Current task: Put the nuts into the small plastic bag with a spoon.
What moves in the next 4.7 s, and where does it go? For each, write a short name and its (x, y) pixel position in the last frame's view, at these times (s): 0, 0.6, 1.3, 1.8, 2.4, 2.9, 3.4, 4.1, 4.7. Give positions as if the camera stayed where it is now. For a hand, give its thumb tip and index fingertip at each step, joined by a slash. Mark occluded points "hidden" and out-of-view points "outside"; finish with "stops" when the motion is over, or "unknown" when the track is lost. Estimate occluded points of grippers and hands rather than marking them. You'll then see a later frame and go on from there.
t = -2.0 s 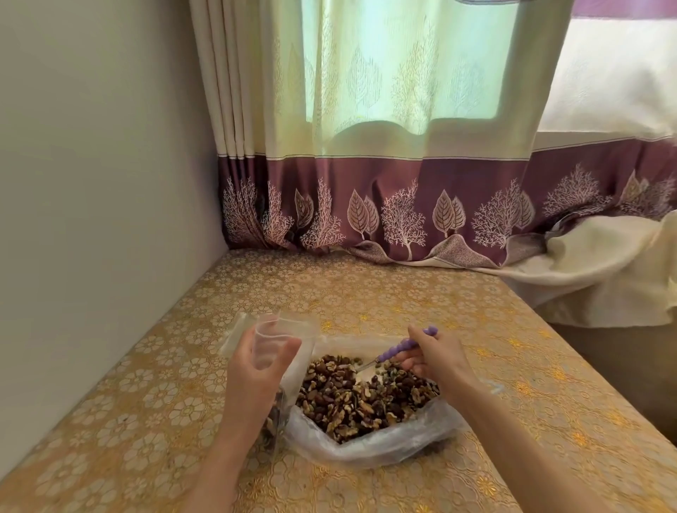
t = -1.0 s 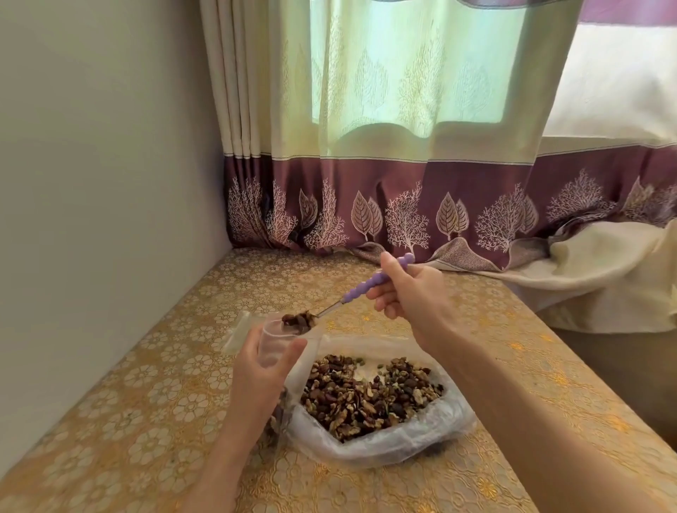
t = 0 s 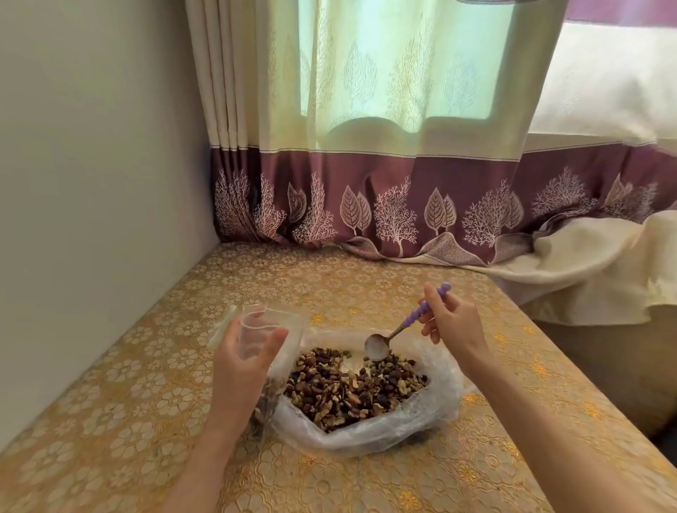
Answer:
metal spoon with purple handle: (406, 323) (389, 344) (386, 335) (349, 286) (338, 276) (399, 316) (382, 338) (377, 337) (341, 296)
right hand: (427, 284)/(416, 310) (401, 310)/(397, 336) (416, 303)/(403, 326) (381, 245)/(371, 273) (364, 238)/(352, 266) (419, 277)/(409, 304) (406, 309)/(392, 334) (410, 307)/(398, 330) (377, 259)/(362, 286)

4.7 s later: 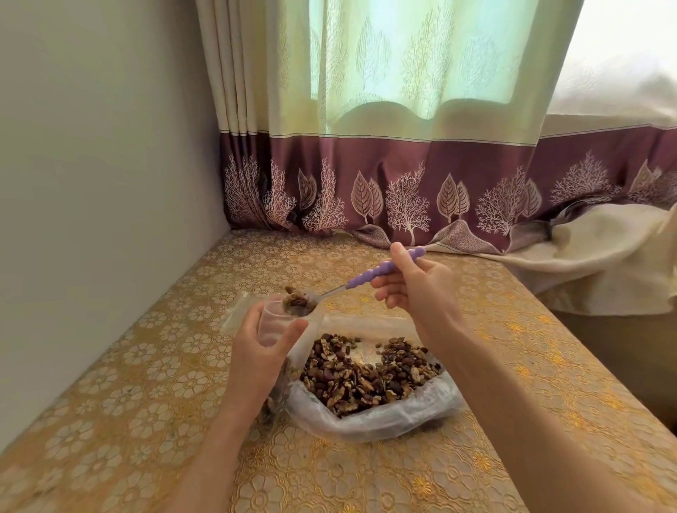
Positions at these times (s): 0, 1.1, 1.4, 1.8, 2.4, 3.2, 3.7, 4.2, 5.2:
metal spoon with purple handle: (354, 282) (410, 331) (407, 342) (400, 348) (409, 337) (351, 275) (353, 270) (419, 335) (417, 350)
small clear zip bag: (276, 360) (282, 360) (284, 362) (284, 362) (284, 361) (278, 360) (277, 360) (281, 362) (290, 368)
left hand: (307, 322)/(288, 296) (313, 323)/(293, 297) (314, 323)/(294, 298) (317, 323)/(297, 301) (317, 329)/(297, 300) (309, 324)/(294, 301) (318, 324)/(288, 297) (323, 351)/(289, 305) (315, 381)/(294, 327)
right hand: (392, 245)/(376, 273) (439, 301)/(423, 324) (432, 305)/(417, 332) (421, 312)/(408, 342) (438, 303)/(422, 330) (383, 228)/(369, 263) (376, 228)/(364, 263) (448, 306)/(434, 329) (452, 322)/(434, 345)

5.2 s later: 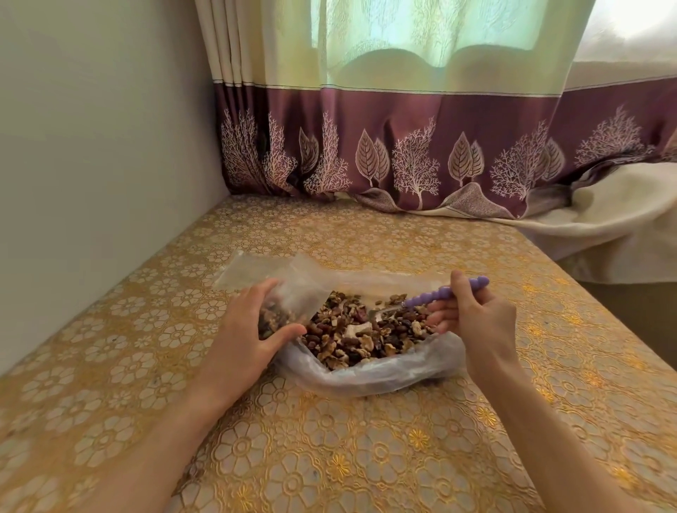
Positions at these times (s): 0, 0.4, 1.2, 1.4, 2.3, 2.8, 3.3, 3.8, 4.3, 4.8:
metal spoon with purple handle: (418, 300) (422, 260) (418, 270) (409, 291) (394, 308) (411, 275) (347, 280) (423, 277) (396, 312) (401, 307)
right hand: (458, 269)/(437, 295) (471, 233)/(441, 256) (460, 252)/(432, 271) (438, 265)/(420, 285) (427, 276)/(404, 303) (459, 252)/(432, 271) (383, 259)/(362, 271) (471, 251)/(435, 274) (429, 269)/(398, 308) (447, 270)/(417, 307)

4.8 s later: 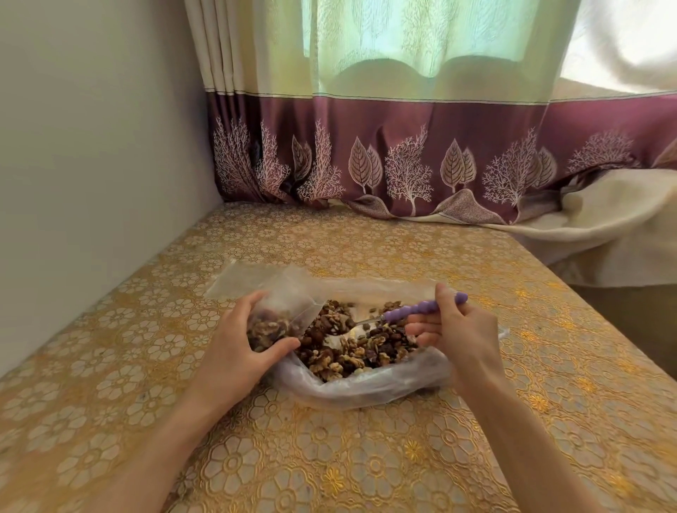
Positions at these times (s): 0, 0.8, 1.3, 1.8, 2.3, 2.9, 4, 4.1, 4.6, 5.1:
metal spoon with purple handle: (395, 315) (349, 287) (379, 272) (394, 305) (354, 318) (395, 289) (380, 269) (396, 277) (381, 310) (363, 323)
small clear zip bag: (273, 325) (273, 329) (274, 326) (268, 320) (265, 318) (270, 324) (257, 321) (251, 322) (243, 321) (257, 335)
left hand: (301, 343)/(273, 286) (302, 345)/(270, 287) (300, 340)/(269, 287) (294, 329)/(262, 282) (290, 325)/(257, 282) (295, 336)/(266, 289) (288, 323)/(260, 284) (281, 314)/(251, 276) (270, 305)/(239, 276) (286, 315)/(264, 287)
right hand: (440, 277)/(411, 315) (395, 261)/(367, 283) (428, 262)/(399, 275) (420, 273)/(399, 301) (379, 294)/(358, 312) (439, 271)/(411, 295) (435, 266)/(407, 274) (448, 264)/(421, 276) (410, 280)/(394, 311) (397, 293)/(377, 327)

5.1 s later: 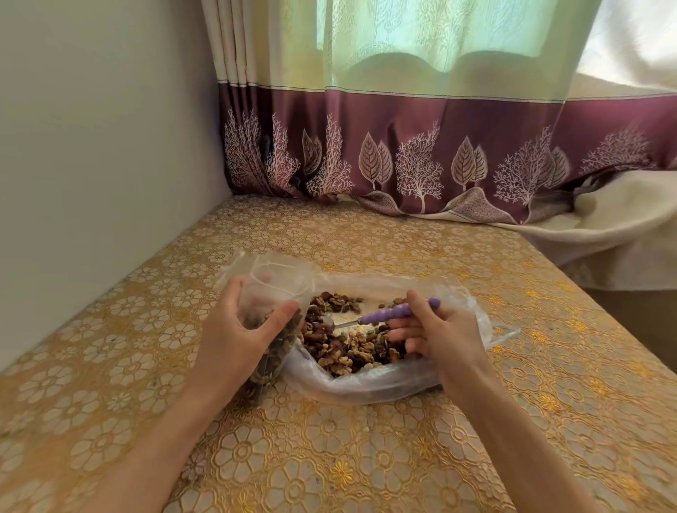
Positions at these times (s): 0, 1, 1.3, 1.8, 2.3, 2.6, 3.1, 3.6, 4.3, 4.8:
metal spoon with purple handle: (374, 317) (374, 281) (346, 285) (411, 279) (394, 299) (367, 306) (396, 283) (358, 284) (413, 278) (403, 313)
small clear zip bag: (269, 326) (275, 336) (268, 334) (256, 318) (261, 320) (264, 322) (274, 332) (272, 338) (258, 327) (261, 327)
left hand: (298, 306)/(276, 279) (313, 324)/(283, 283) (310, 319)/(283, 291) (278, 289)/(251, 265) (282, 293)/(254, 266) (287, 292)/(262, 270) (308, 312)/(284, 280) (317, 309)/(290, 290) (273, 288)/(264, 278) (276, 288)/(265, 277)
right hand: (408, 289)/(389, 321) (425, 259)/(395, 285) (396, 274)/(371, 276) (450, 260)/(425, 275) (413, 276)/(396, 297) (393, 286)/(372, 306) (440, 266)/(416, 286) (411, 266)/(383, 281) (464, 259)/(440, 275) (437, 274)/(420, 303)

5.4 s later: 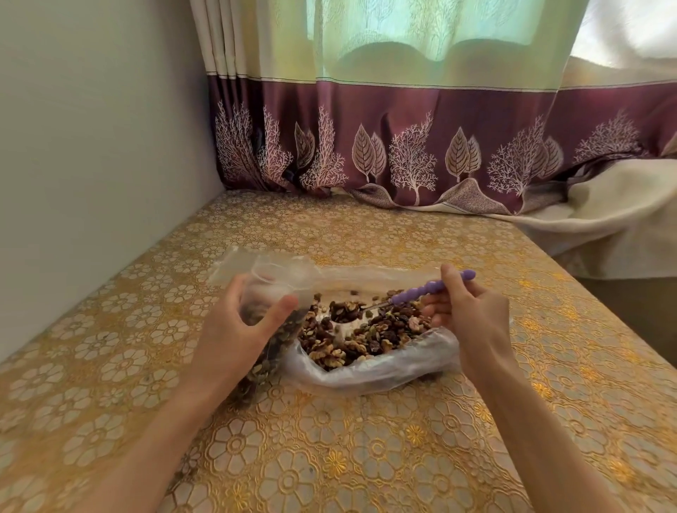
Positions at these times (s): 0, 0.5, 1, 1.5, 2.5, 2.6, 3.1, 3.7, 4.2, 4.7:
metal spoon with purple handle: (402, 297) (385, 270) (333, 275) (398, 254) (377, 312) (383, 305) (395, 281) (339, 234) (367, 221) (421, 247)
small clear zip bag: (264, 327) (272, 331) (264, 328) (256, 320) (260, 313) (260, 307) (260, 327) (254, 329) (252, 328) (263, 327)
left hand: (299, 294)/(281, 280) (317, 325)/(293, 287) (302, 307)/(277, 280) (281, 289)/(260, 265) (268, 322)/(262, 257) (270, 319)/(262, 257) (276, 315)/(277, 273) (278, 317)/(278, 270) (281, 311)/(289, 282) (282, 306)/(282, 276)
right hand: (444, 262)/(427, 287) (442, 241)/(412, 266) (381, 261)/(358, 263) (449, 245)/(425, 255) (415, 273)/(398, 303) (425, 271)/(408, 297) (444, 254)/(422, 276) (392, 191)/(368, 221) (421, 187)/(393, 213) (453, 212)/(438, 232)

